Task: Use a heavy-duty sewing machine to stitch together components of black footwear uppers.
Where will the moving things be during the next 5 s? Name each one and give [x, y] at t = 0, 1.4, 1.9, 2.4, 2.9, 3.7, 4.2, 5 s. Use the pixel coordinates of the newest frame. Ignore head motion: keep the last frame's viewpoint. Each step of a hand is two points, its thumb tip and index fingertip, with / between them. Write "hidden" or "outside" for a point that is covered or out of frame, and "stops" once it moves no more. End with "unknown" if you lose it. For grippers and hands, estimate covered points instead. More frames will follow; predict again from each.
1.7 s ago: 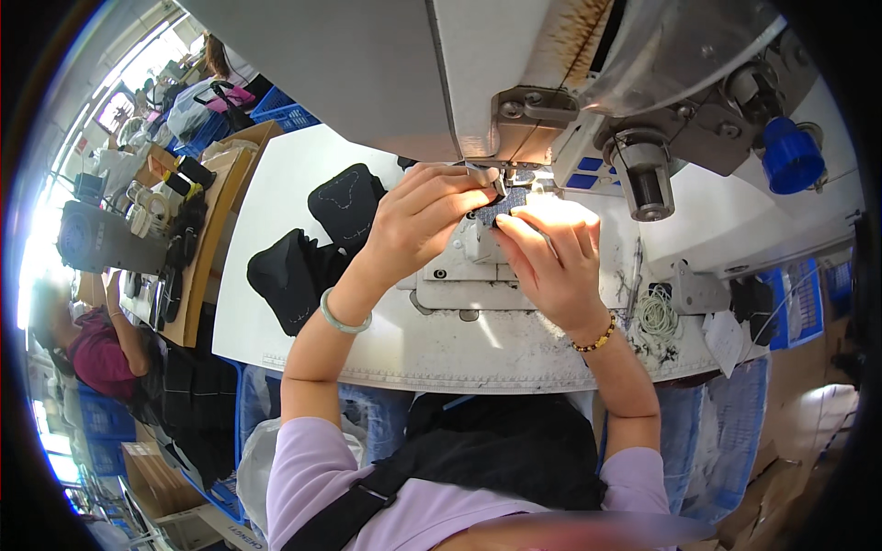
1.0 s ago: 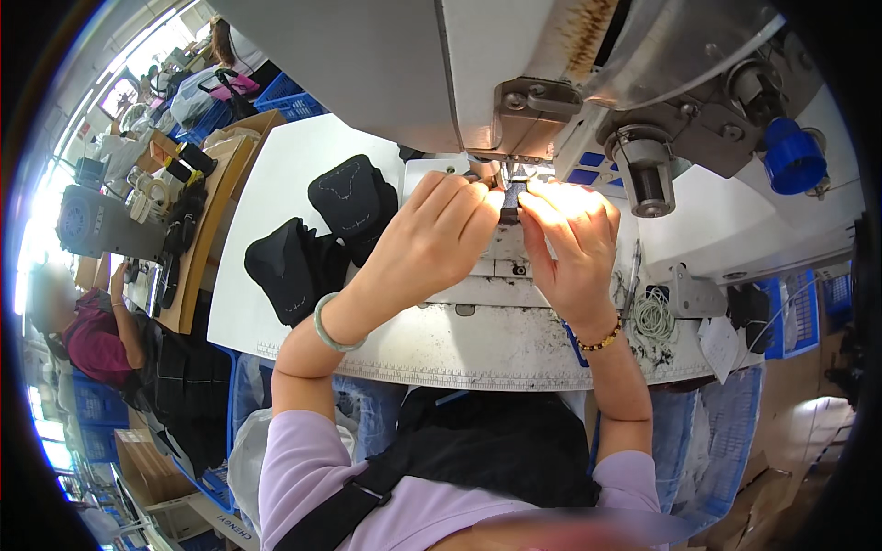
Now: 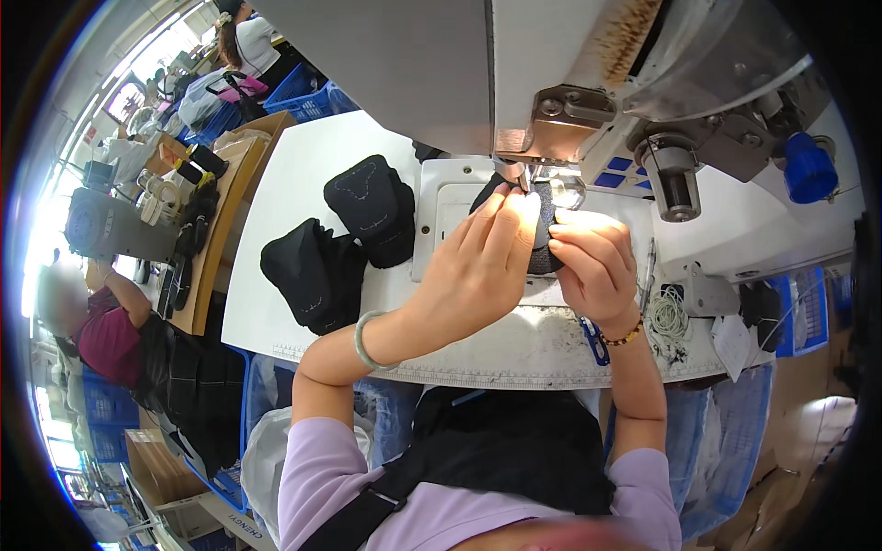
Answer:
black mesh shoe tongue with stitched patch: [540, 227] [501, 193] [485, 194] [492, 223] [493, 228] [525, 240] [522, 227] [508, 211]
left hand: [502, 242]/[527, 205] [480, 142]/[492, 141] [494, 156]/[503, 154] [494, 186]/[505, 174] [485, 192]/[498, 182] [520, 224]/[524, 215] [516, 202]/[510, 182] [488, 168]/[504, 162]
right hand: [548, 253]/[551, 240] [543, 214]/[542, 198] [539, 217]/[541, 196] [525, 243]/[516, 223] [537, 247]/[522, 227] [563, 247]/[563, 223] [564, 238]/[559, 218] [564, 247]/[548, 229]

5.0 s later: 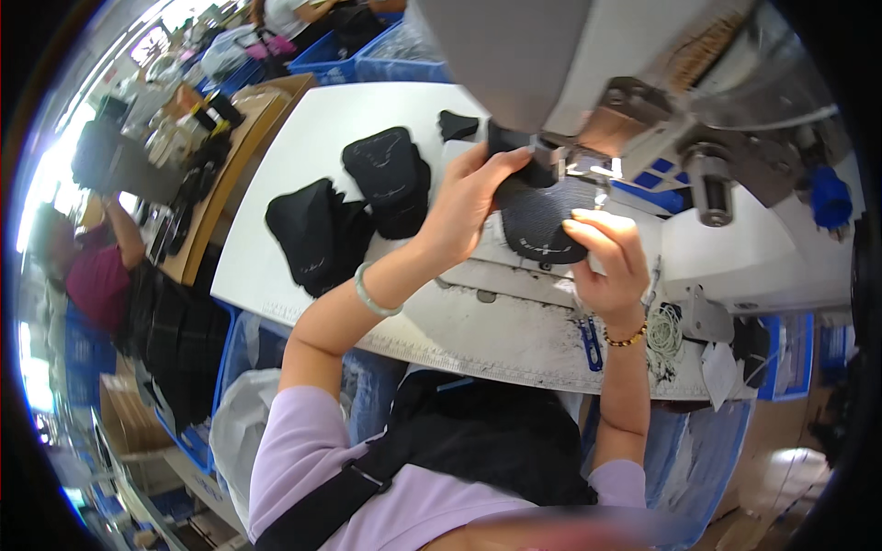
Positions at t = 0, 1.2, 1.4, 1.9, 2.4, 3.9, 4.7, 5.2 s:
black mesh shoe tongue with stitched patch: [532, 200] [311, 241] [319, 240] hidden hidden hidden hidden hidden
stack of sewn black shoe tongues: [317, 236] [311, 248] [318, 247] [414, 292] [413, 266] [439, 290] [468, 328] [333, 316]
white rubber band: hidden hidden hidden hidden hidden [453, 285] [377, 309] [337, 321]
left hand: [520, 154]/[536, 152] [298, 214]/[317, 223] [316, 229]/[323, 228] [380, 324]/[395, 245] [389, 296]/[398, 214] [452, 320]/[443, 247] [428, 360]/[451, 307] [317, 331]/[328, 318]
right hand: [580, 246]/[570, 224] [321, 270]/[334, 226] [328, 285]/[342, 241] [552, 356]/[554, 349] [651, 341]/[657, 337] [464, 306]/[443, 238] [497, 334]/[478, 247] [492, 276]/[464, 266]

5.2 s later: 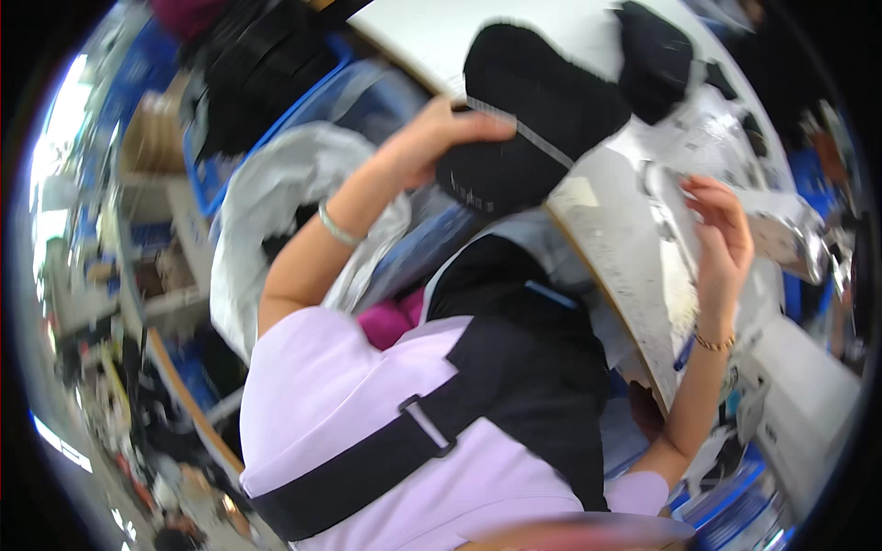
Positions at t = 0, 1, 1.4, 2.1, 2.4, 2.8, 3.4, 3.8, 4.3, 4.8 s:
stack of sewn black shoe tongues: [526, 124] [308, 201] [295, 190] stops
white rubber band: [524, 132] [307, 197] hidden hidden hidden hidden hidden hidden hidden hidden
stack of small black T-shaped patches: [722, 81] [722, 81] [722, 81] [737, 80] [686, 204] [677, 261] [686, 259] [689, 271] stops
left hand: [500, 124]/[506, 121] [304, 161]/[291, 168] [730, 66]/[726, 51] [739, 96]/[739, 69] [705, 205]/[717, 194] [687, 237]/[691, 239] [695, 306]/[708, 269] [692, 311]/[709, 271] [688, 311]/[703, 273] [684, 307]/[702, 272]
right hand: [697, 228]/[691, 199] [678, 298]/[668, 287] [648, 256]/[643, 241] [657, 297]/[657, 281] [666, 264]/[754, 232] [688, 257]/[716, 233] [698, 304]/[736, 279] [703, 305]/[728, 286] [703, 307]/[719, 288] [690, 296]/[715, 298]

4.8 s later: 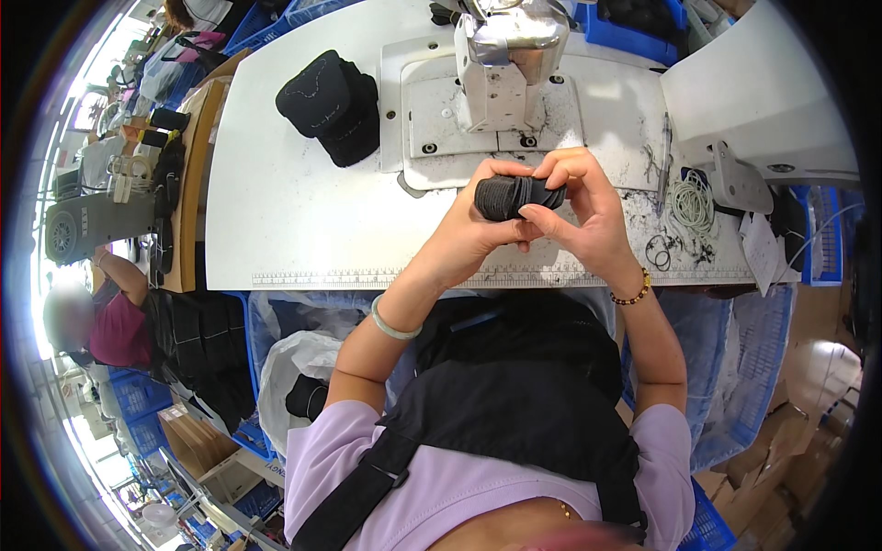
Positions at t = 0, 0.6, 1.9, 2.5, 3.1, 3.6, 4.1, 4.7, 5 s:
right hand: [528, 213]/[549, 184] [534, 215]/[535, 181] [526, 221]/[516, 191] [504, 227]/[525, 193] [509, 222]/[520, 187] [511, 224]/[510, 194] [497, 228]/[516, 196] [507, 225]/[512, 197] [533, 202]/[539, 180]

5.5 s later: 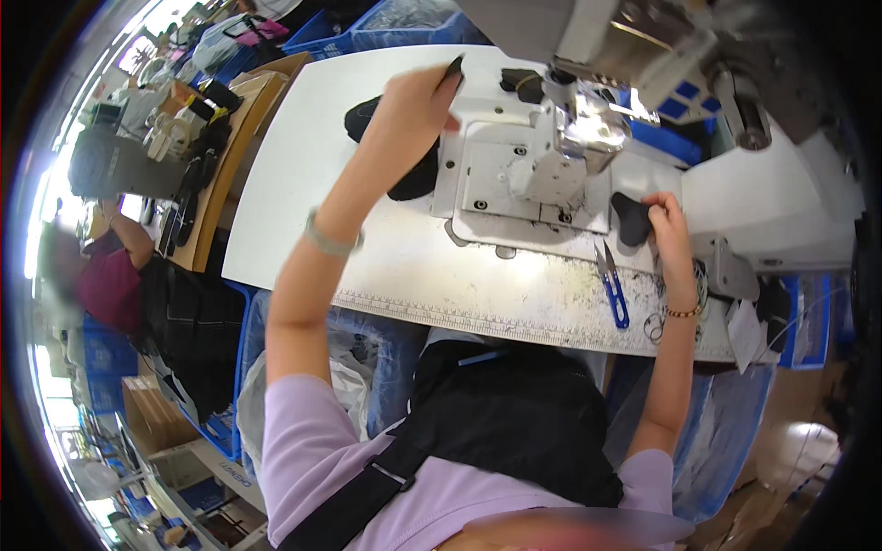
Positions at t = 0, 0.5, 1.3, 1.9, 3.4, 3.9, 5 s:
stack of chalk-marked black shoe tongues: [405, 163] [405, 163] [371, 209] [543, 267] [548, 307] stops
small black T-shaped patch: [452, 72] [473, 89] stops
chalk-marked black mesh shoe tongue: hidden hidden [368, 204] [537, 257] [554, 224] [549, 229] [549, 232]
small black T-shaped patch: hidden hidden hidden hidden [568, 211] [558, 194] [558, 192]
left hand: [459, 92]/[453, 104] [451, 70]/[445, 62] [356, 178]/[360, 167] [537, 253]/[518, 194] [554, 205]/[560, 193] [553, 197]/[558, 192] [551, 191]/[555, 195]
right hand: [653, 209]/[648, 204] [644, 221]/[647, 213] [374, 274]/[348, 222] [513, 328]/[522, 282] [579, 224]/[601, 219] [574, 200]/[594, 217] [610, 208]/[620, 206]

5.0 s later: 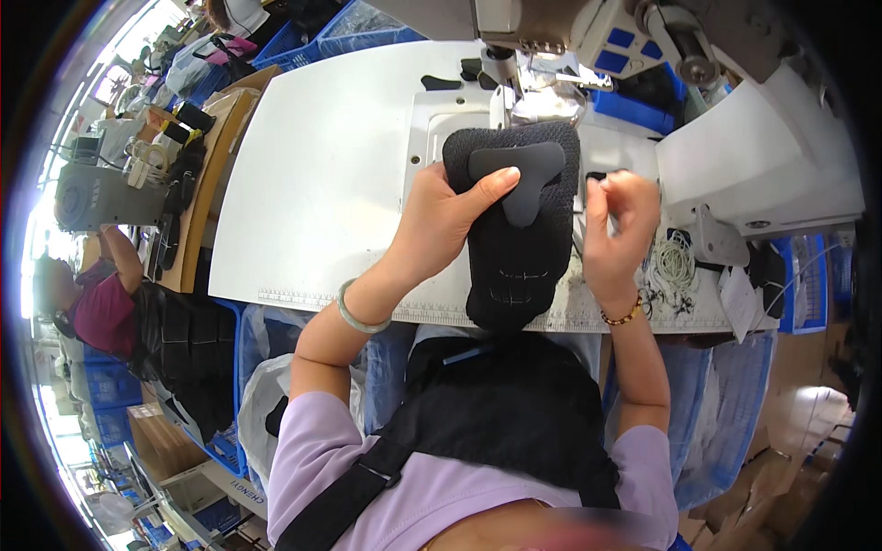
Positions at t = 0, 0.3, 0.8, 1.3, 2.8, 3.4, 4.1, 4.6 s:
chalk-marked black mesh shoe tongue: [515, 214] [505, 188] [504, 147] [510, 146] [498, 133] [502, 125] [512, 129] [513, 131]
small black T-shaped patch: [521, 172] [502, 140] [496, 110] [501, 112] [492, 100] [487, 97] [454, 99] [464, 102]
left hand: [512, 171]/[519, 177] [490, 145]/[502, 142] [482, 93]/[497, 89] [490, 92]/[504, 87] [497, 77]/[507, 87] [489, 81]/[501, 81] [481, 100]/[494, 89] [481, 121]/[484, 108]
right hand: [580, 184]/[590, 181] [537, 194]/[517, 191] [531, 165]/[514, 123] [529, 164]/[525, 120] [553, 163]/[526, 120] [541, 155]/[530, 138] [573, 154]/[559, 132] [592, 136]/[585, 109]

